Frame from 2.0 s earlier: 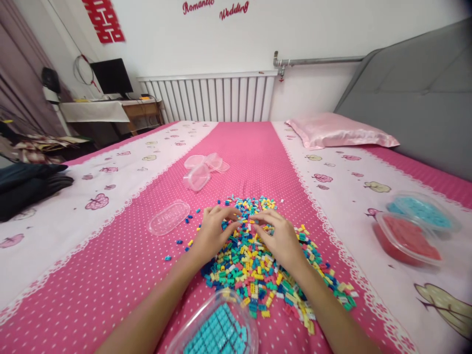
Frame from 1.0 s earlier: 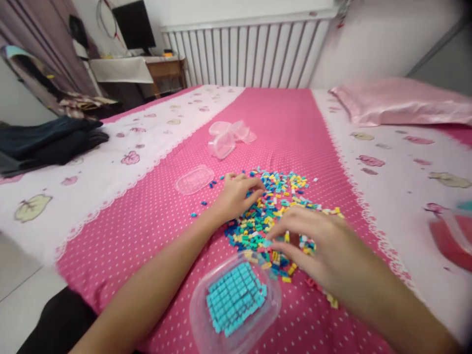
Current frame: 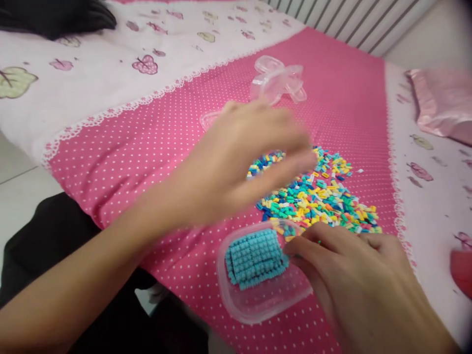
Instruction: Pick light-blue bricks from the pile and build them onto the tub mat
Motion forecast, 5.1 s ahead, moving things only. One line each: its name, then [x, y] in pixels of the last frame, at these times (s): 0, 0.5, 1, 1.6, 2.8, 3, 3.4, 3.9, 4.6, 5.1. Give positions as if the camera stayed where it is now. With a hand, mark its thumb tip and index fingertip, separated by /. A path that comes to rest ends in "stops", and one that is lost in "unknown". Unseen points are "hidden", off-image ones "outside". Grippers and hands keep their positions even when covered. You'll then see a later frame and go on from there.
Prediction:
left hand: [319, 173]/[309, 188] [300, 343]/[295, 287] [295, 345]/[291, 285] [299, 350]/[275, 262] [301, 351]/[275, 261] outside/[273, 263] outside/[261, 233] [259, 336]/[247, 275] [255, 309]/[244, 264] [241, 281]/[241, 264]
right hand: [307, 254]/[291, 261] [297, 251]/[284, 267] [291, 247]/[279, 257] [298, 250]/[284, 253] [298, 245]/[286, 248] [300, 246]/[288, 252] [317, 241]/[313, 248] [294, 263]/[268, 277] [275, 268]/[265, 288] [273, 273]/[266, 303]

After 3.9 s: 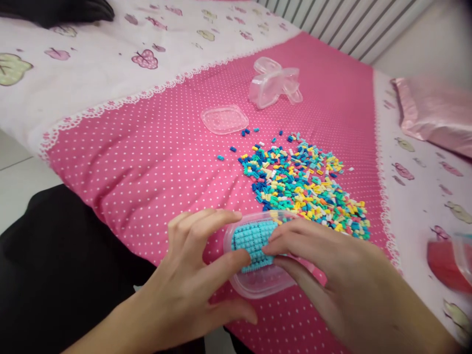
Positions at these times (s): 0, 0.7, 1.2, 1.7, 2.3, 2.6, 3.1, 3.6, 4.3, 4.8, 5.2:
clear plastic tub with light-blue brick mat: [265, 254] [265, 254] [262, 257] [261, 256] [258, 257] [257, 256] [257, 256] [257, 256] [262, 256] [279, 258] [292, 261]
left hand: [260, 313]/[248, 259] [255, 292]/[245, 250] [242, 267]/[243, 251] [243, 266]/[241, 252] [240, 261]/[239, 252] [241, 260]/[239, 253] [239, 258]/[239, 252] [236, 258]/[239, 250] [234, 258]/[241, 275] [249, 274]/[249, 274] [257, 287]/[258, 241]
right hand: [291, 247]/[268, 261] [273, 255]/[265, 273] [272, 259]/[265, 286] [250, 254]/[257, 280] [238, 254]/[252, 272] [235, 254]/[254, 272] [236, 257]/[252, 272] [238, 243]/[255, 270] [360, 212]/[362, 216] [373, 200]/[368, 207] [373, 198]/[362, 205]

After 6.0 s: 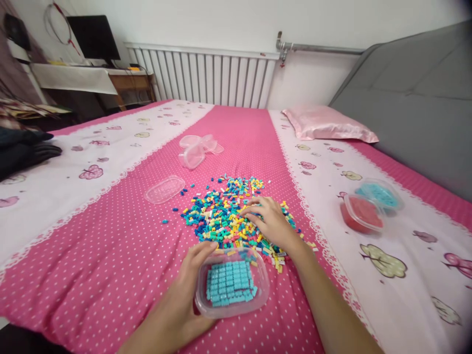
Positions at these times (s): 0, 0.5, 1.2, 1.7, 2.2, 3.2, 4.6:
clear plastic tub with light-blue brick mat: [232, 282] [234, 279] [233, 293] [231, 295] [232, 294] stops
left hand: [220, 303]/[214, 247] [167, 306]/[160, 231] [221, 306]/[218, 312] [218, 299]/[221, 306] [223, 300]/[222, 305] [222, 305]/[220, 305] [214, 299]/[216, 309]
right hand: [247, 214]/[242, 216] [240, 221]/[240, 222] [241, 282]/[234, 302] [237, 294]/[234, 307] [242, 293]/[234, 307] [238, 293]/[235, 306] [252, 276]/[249, 291]

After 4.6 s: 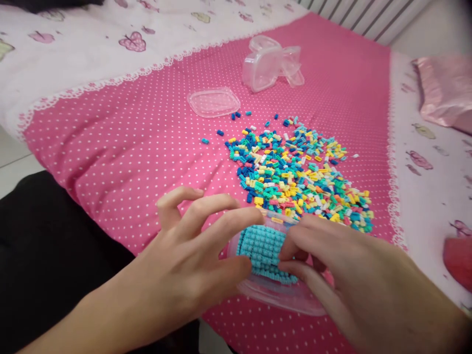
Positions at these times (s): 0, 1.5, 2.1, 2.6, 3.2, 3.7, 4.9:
clear plastic tub with light-blue brick mat: [276, 262] [279, 256] [279, 255] [258, 252] [257, 254] [257, 253] [275, 237]
left hand: [249, 260]/[242, 266] [245, 256]/[247, 269] [242, 254]/[247, 266] [248, 256]/[244, 269] [237, 249]/[238, 262] [245, 249]/[241, 262] [258, 300]/[247, 243]
right hand: [304, 255]/[293, 271] [355, 255]/[370, 275] [338, 251]/[339, 262] [249, 232]/[249, 252] [238, 235]/[253, 255] [235, 253]/[249, 257] [378, 225]/[365, 239]

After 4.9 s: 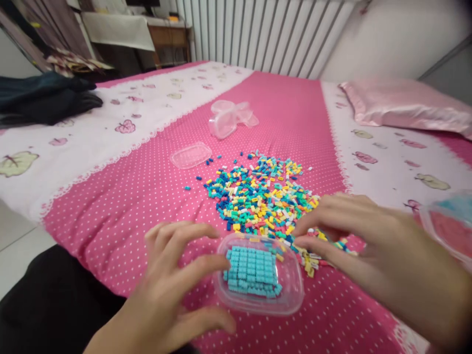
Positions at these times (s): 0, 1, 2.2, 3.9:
left hand: [232, 307]/[223, 266] [232, 183]/[232, 184] [260, 176]/[256, 173] [250, 241]/[252, 231]
right hand: [297, 232]/[297, 243] [283, 194]/[278, 186] [288, 192]/[281, 193] unknown

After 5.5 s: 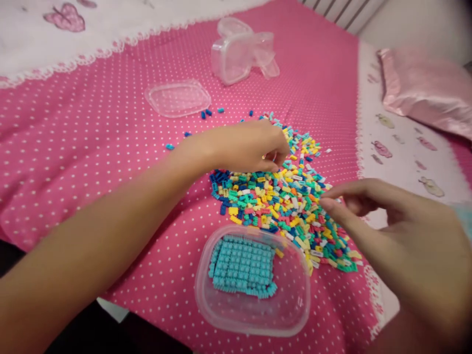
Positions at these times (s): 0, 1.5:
left hand: [272, 169]/[274, 173] [285, 159]/[282, 158]
right hand: [334, 201]/[333, 202] [289, 168]/[307, 132]

